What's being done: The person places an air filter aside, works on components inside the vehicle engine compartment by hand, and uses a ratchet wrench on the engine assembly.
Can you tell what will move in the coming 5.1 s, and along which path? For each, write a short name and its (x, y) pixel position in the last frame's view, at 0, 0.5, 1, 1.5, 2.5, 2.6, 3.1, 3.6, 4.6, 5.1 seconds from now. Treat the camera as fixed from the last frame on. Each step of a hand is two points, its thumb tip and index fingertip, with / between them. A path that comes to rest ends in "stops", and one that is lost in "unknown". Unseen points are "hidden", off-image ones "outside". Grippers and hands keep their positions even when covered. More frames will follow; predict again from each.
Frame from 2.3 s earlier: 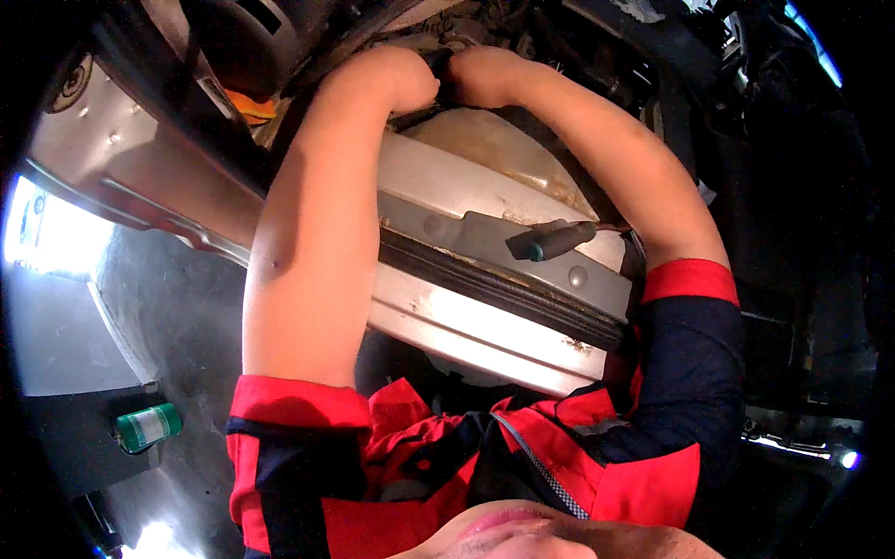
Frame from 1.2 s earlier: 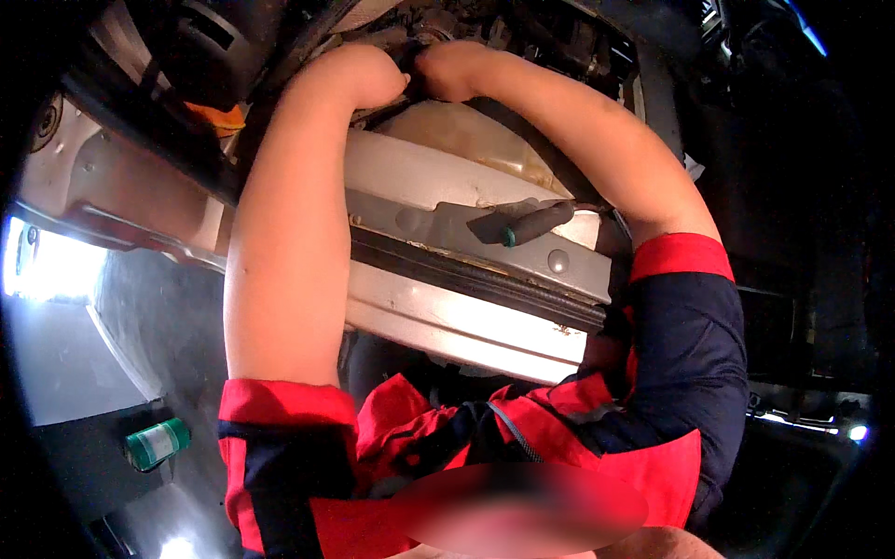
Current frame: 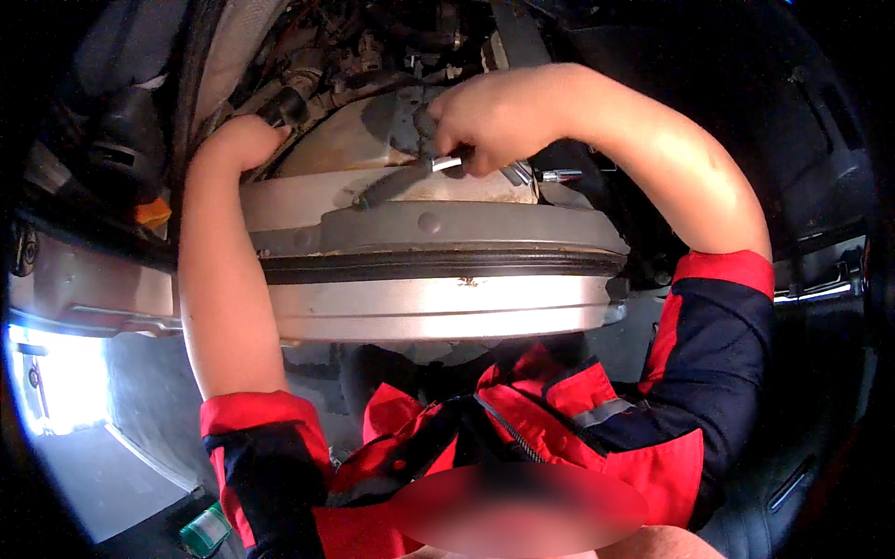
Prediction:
ratchet wrench with black and green handle: (427, 169) (390, 90) (310, 54) (314, 86) (307, 103) (309, 105) (305, 109) stops
right hand: (470, 163)/(461, 145) (366, 87)/(369, 90) (312, 76)/(314, 63) (321, 89)/(318, 82) (322, 119)/(329, 112) (329, 103)/(329, 96) (332, 102)/(321, 103) (319, 101)/(313, 99) stops

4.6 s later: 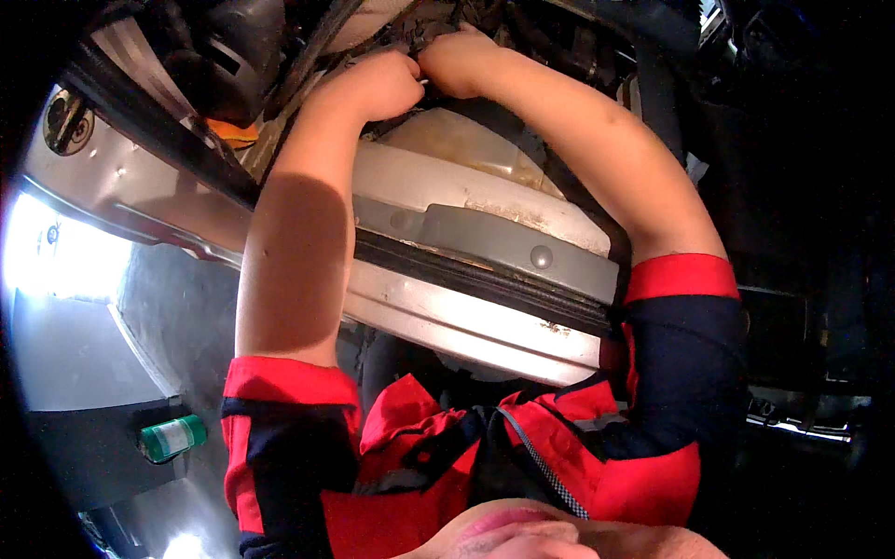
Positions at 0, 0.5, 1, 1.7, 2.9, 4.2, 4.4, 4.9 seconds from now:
right hand: (445, 81)/(436, 76) (443, 78)/(440, 78) (451, 83)/(450, 83) (454, 77)/(439, 75) (469, 84)/(458, 87) (464, 83)/(458, 87) (470, 85)/(447, 83) (459, 84)/(454, 82)

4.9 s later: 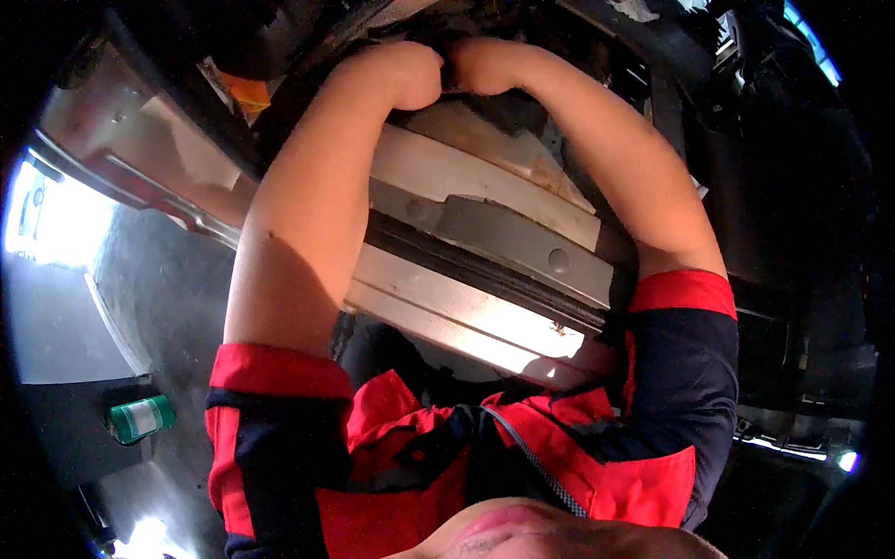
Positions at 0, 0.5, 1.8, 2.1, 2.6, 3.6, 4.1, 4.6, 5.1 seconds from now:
ratchet wrench with black and green handle: hidden hidden hidden (436, 74) (442, 75) (447, 64) (445, 65) (445, 69) (477, 114)
right hand: (467, 79)/(462, 77) (463, 76)/(446, 67) (481, 84)/(473, 84) (469, 79)/(458, 78) (473, 82)/(458, 79) (468, 64)/(462, 62) (461, 71)/(448, 64) (463, 65)/(431, 58) (478, 86)/(467, 84)

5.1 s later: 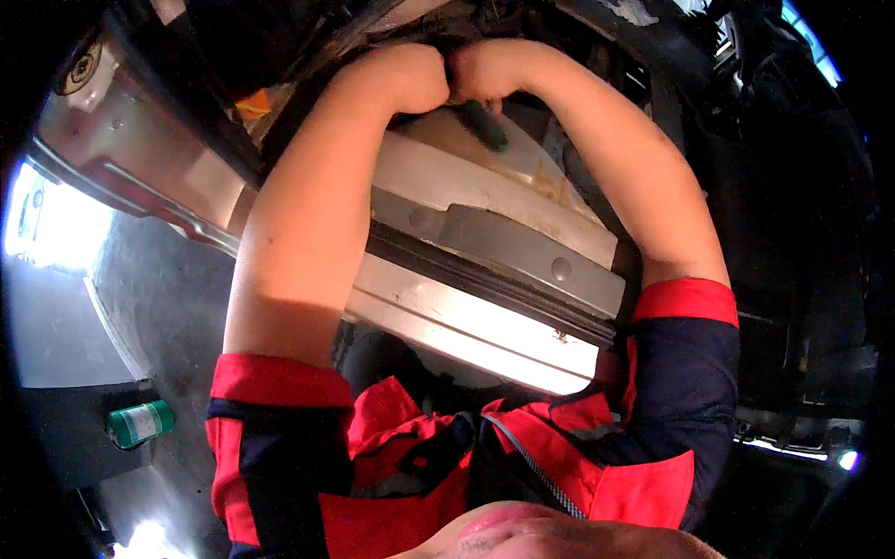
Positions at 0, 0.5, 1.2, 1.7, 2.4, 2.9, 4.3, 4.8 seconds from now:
ratchet wrench with black and green handle: (475, 119) (461, 102) (440, 79) stops
right hand: (477, 91)/(465, 89) (482, 92)/(462, 87) (463, 78)/(446, 69) (469, 79)/(460, 78) (472, 81)/(451, 73) (466, 79)/(453, 78) (464, 77)/(458, 77) (469, 83)/(455, 79)

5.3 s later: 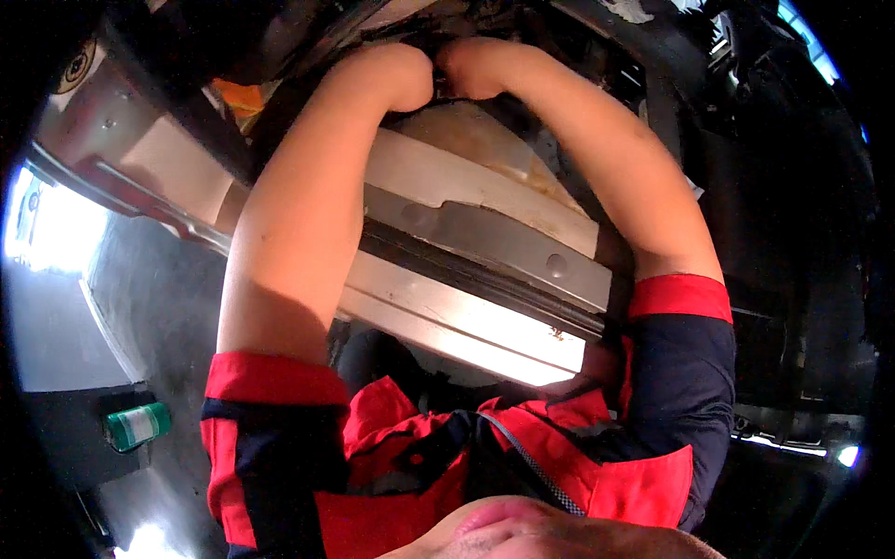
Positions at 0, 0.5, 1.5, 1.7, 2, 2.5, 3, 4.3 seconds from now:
right hand: (461, 82)/(458, 83) (469, 83)/(456, 79) (462, 71)/(456, 68) (466, 73)/(457, 72) (470, 73)/(458, 68) (479, 77)/(453, 70) stops

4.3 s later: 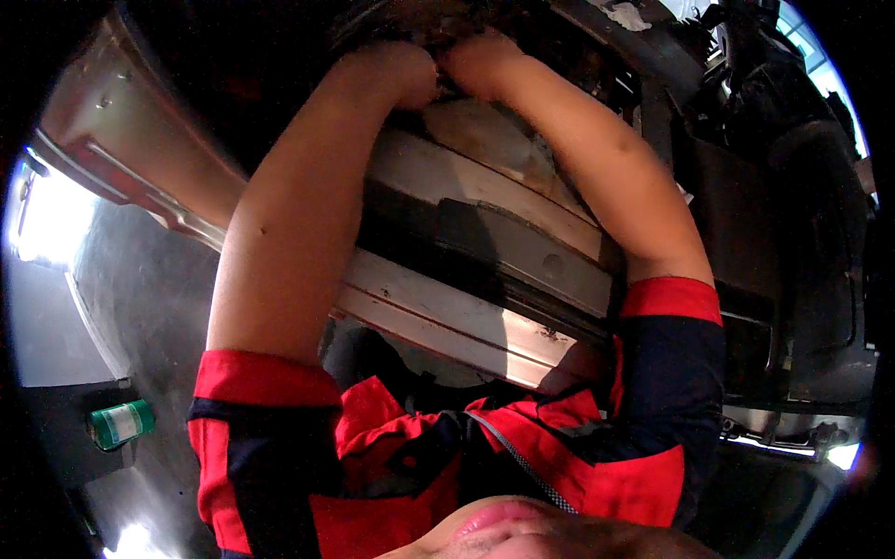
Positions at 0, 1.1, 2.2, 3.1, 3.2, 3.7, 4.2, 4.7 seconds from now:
left hand: (417, 86)/(418, 82) (428, 85)/(444, 74) (416, 85)/(434, 70) (416, 84)/(435, 69) (415, 85)/(435, 69) (417, 84)/(437, 70) (423, 85)/(438, 75) (412, 85)/(427, 70)
right hand: (476, 82)/(465, 77) (499, 87)/(481, 85) (472, 76)/(462, 72) (471, 83)/(461, 82) (476, 76)/(458, 72) (483, 87)/(468, 86) (470, 69)/(460, 62) (463, 85)/(458, 83)

